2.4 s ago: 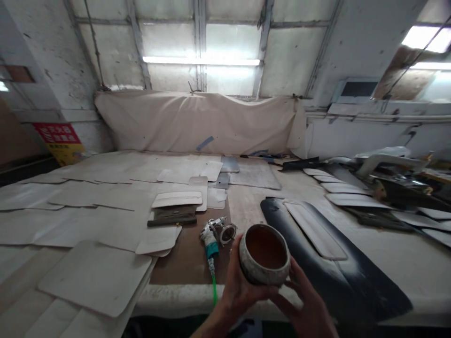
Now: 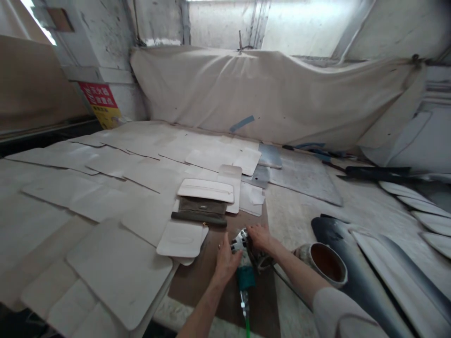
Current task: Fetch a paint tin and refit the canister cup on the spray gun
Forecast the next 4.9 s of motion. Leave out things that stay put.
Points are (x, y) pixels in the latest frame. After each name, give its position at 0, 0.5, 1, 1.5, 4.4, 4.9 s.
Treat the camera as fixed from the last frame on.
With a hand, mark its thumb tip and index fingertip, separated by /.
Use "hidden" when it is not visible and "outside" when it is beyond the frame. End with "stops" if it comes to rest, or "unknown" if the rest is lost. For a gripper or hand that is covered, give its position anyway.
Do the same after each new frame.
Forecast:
paint-stained metal canister cup: (322, 266) (322, 266) (322, 266) (322, 266) (318, 266) (277, 273)
metal spray gun with teal handle and green hose: (244, 254) (244, 257) (270, 223) (317, 212) hidden hidden
left hand: (243, 254)/(230, 234) (243, 246)/(232, 238) (284, 231)/(270, 214) (353, 230)/(326, 206) (333, 295)/(316, 243) (293, 310)/(269, 247)
right hand: (249, 240)/(249, 232) (251, 241)/(250, 236) (292, 200)/(281, 193) (345, 202)/(342, 177) unknown

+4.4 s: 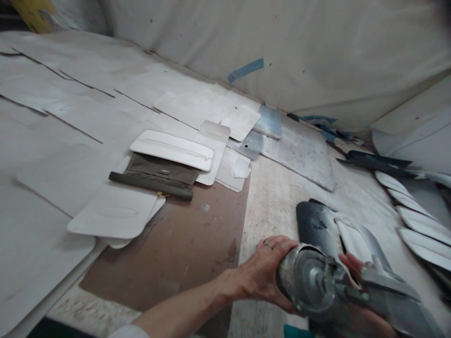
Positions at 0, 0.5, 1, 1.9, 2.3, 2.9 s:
paint-stained metal canister cup: (296, 276) (234, 290) (198, 284) (244, 311) (235, 295) (243, 295)
left hand: (313, 337)/(304, 248) outside/(231, 257) outside/(186, 257) outside/(232, 317) outside/(218, 265) outside/(248, 317)

